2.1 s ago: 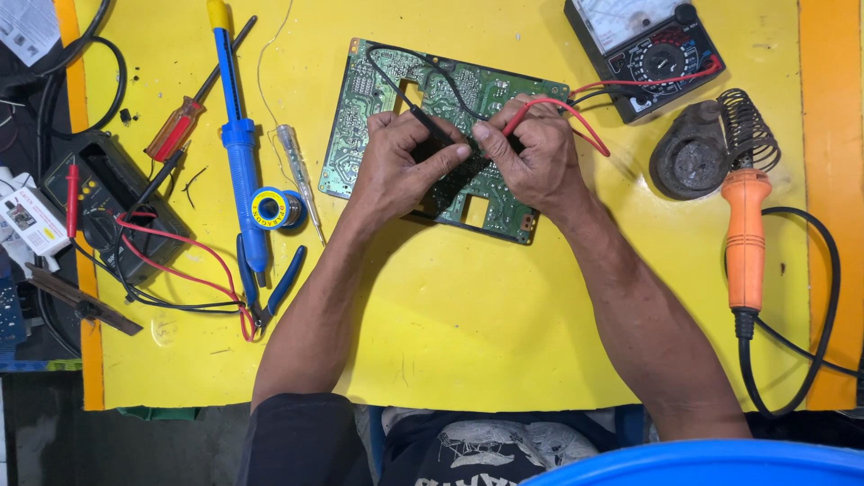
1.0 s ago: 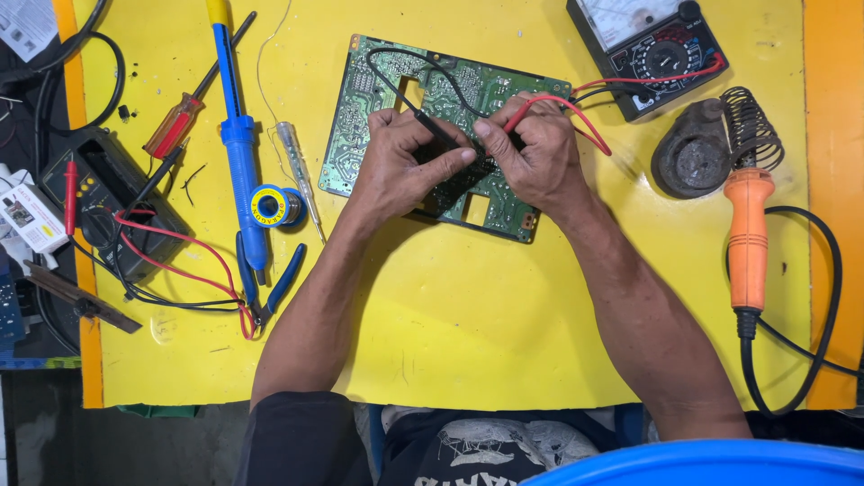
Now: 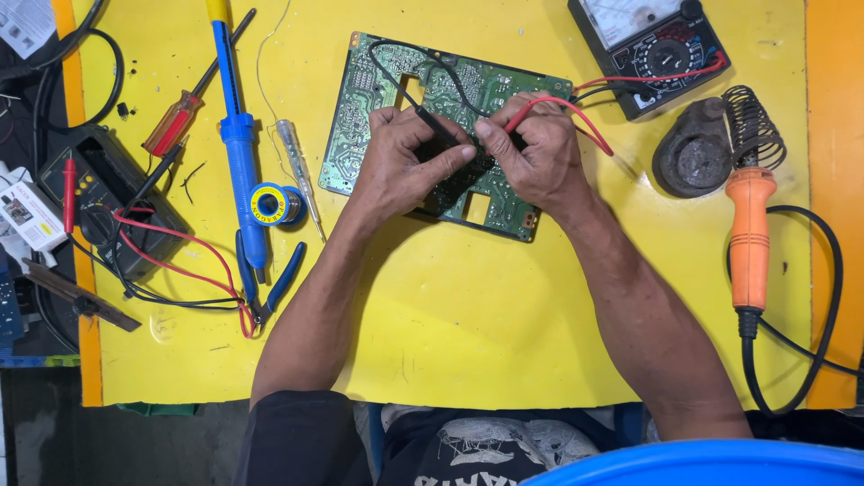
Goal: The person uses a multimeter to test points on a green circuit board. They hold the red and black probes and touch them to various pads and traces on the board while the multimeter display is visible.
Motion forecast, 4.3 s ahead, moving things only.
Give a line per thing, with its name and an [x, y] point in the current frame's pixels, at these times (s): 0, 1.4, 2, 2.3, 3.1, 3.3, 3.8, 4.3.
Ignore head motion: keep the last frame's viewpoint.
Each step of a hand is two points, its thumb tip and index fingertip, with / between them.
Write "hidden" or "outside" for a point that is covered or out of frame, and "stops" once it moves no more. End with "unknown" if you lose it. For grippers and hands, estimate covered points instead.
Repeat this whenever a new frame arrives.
black multimeter probe: [437, 128] [437, 130] [440, 131] [439, 130] [439, 129] [436, 129] [441, 133] [445, 146]

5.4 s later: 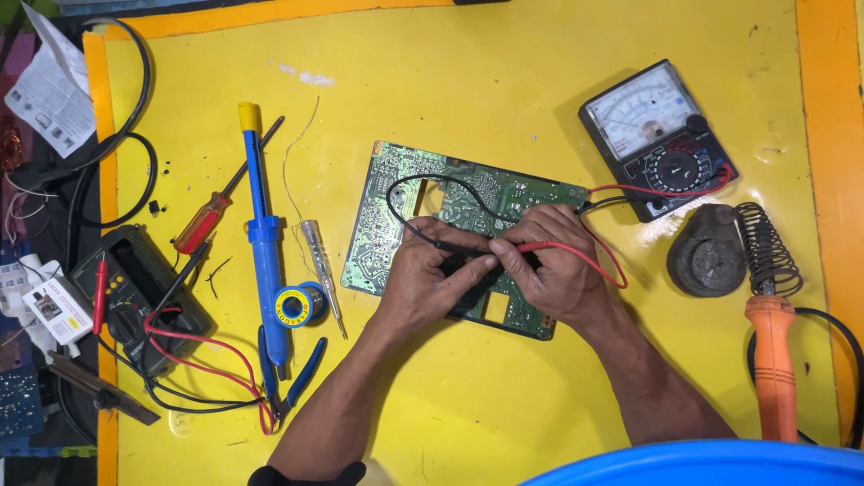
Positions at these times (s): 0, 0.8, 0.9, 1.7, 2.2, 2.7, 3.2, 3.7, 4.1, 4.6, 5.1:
black multimeter probe: [460, 250] [445, 242] [441, 240] [430, 234] [435, 236] [435, 233] [424, 231] [444, 245] [449, 237] [473, 216] [447, 230]
red multimeter probe: [524, 248] [527, 249] [530, 247] [530, 250] [534, 261] [538, 258] [537, 259] [532, 273] [526, 273] [533, 268] [526, 274]
left hand: [496, 263]/[493, 249] [475, 244]/[473, 234] [472, 243]/[470, 234] [462, 238]/[462, 240] [469, 245]/[467, 244] [470, 242]/[469, 239] [456, 233]/[461, 237] [481, 253]/[489, 249] [478, 251]/[490, 238] [458, 258]/[493, 231] [472, 247]/[479, 238]
right hand: [495, 241]/[505, 248] [497, 241]/[504, 242] [499, 238]/[506, 241] [499, 242]/[509, 251] [499, 251]/[514, 263] [503, 250]/[521, 261] [502, 249]/[519, 261] [492, 268]/[498, 255] [487, 262]/[498, 254] [498, 254]/[505, 251] [489, 260]/[493, 255]

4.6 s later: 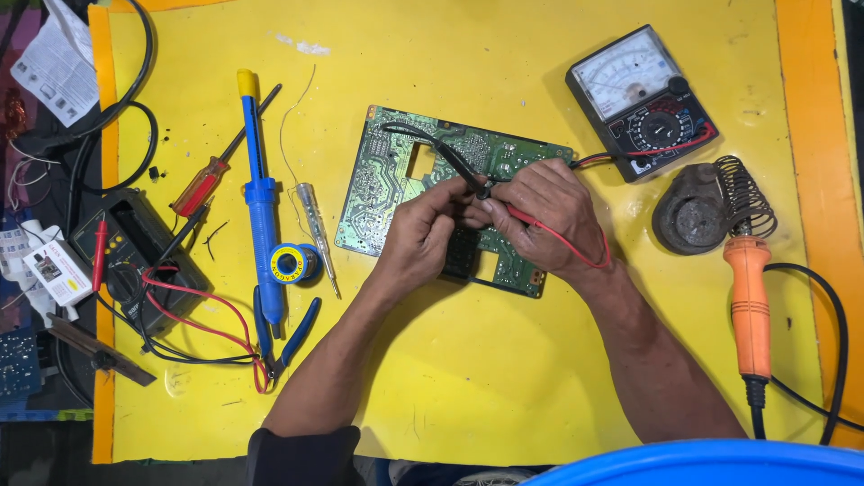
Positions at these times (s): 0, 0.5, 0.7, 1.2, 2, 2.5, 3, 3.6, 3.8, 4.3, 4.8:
black multimeter probe: [462, 169] [436, 181] [428, 182] [437, 186] stops
left hand: [447, 211]/[480, 184] [460, 197]/[466, 189] [454, 199]/[457, 195] [463, 200]/[465, 199] stops
right hand: [485, 201]/[491, 200] [475, 206]/[480, 203] [493, 195]/[498, 201] [489, 195]/[499, 206] [482, 202]/[495, 213] [484, 202]/[496, 211] [480, 206]/[495, 216] stops

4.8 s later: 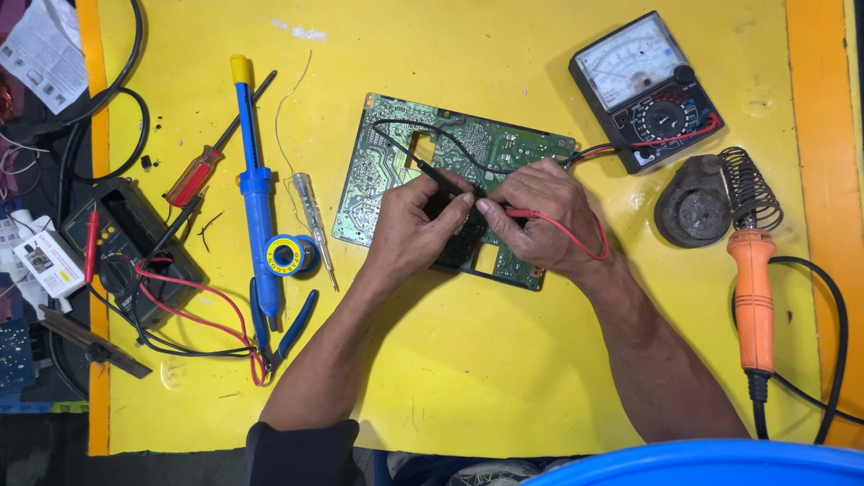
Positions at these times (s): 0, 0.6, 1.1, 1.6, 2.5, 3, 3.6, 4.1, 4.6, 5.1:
black multimeter probe: [441, 181] [444, 182] [442, 180] [441, 181] [444, 183] [444, 182] [443, 183] [445, 182] [425, 172] [433, 180]
left hand: [468, 193]/[471, 189] [470, 198]/[472, 192] [468, 197]/[471, 193] [468, 194]/[471, 191] [469, 196]/[472, 192] [469, 195]/[471, 192] [470, 198]/[473, 195] [470, 200]/[471, 195] [448, 180]/[453, 176] [459, 193]/[462, 193]

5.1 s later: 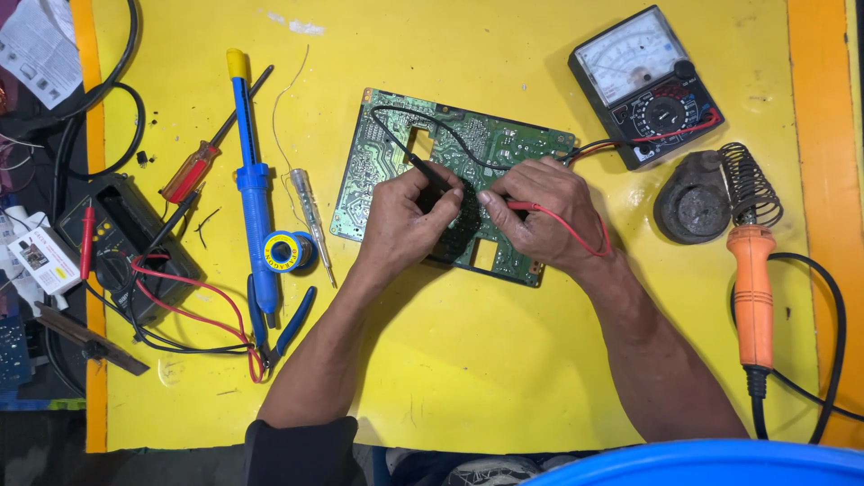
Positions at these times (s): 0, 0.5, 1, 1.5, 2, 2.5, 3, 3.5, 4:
red multimeter probe: [517, 205] [514, 215] [514, 213] [515, 209] [514, 211] [509, 214] [513, 229] [504, 225] [498, 229]
right hand: [482, 194]/[496, 205] [475, 203]/[490, 215] [477, 199]/[491, 212] [480, 196]/[493, 208] [478, 199]/[493, 210] [466, 202]/[479, 210] [466, 206]/[482, 214] [467, 203]/[478, 207] [464, 215]/[485, 219]

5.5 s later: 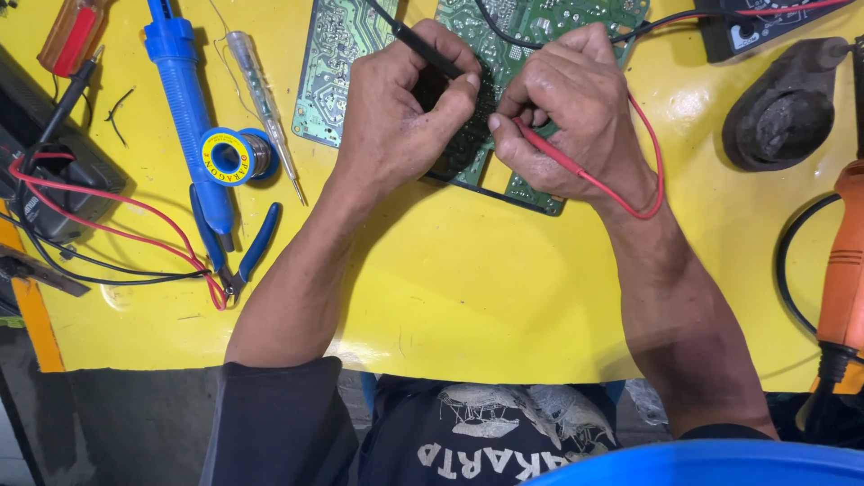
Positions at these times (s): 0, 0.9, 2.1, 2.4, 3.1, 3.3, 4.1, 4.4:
red multimeter probe: [544, 146] [540, 137] [549, 133] [548, 137] [582, 119] [563, 134] stops
right hand: [493, 113]/[517, 123] [487, 95]/[513, 112] [494, 88]/[521, 104] [496, 94]/[523, 112] [531, 69]/[555, 93] [510, 89]/[538, 109] [505, 90]/[532, 109] [503, 89]/[531, 110]

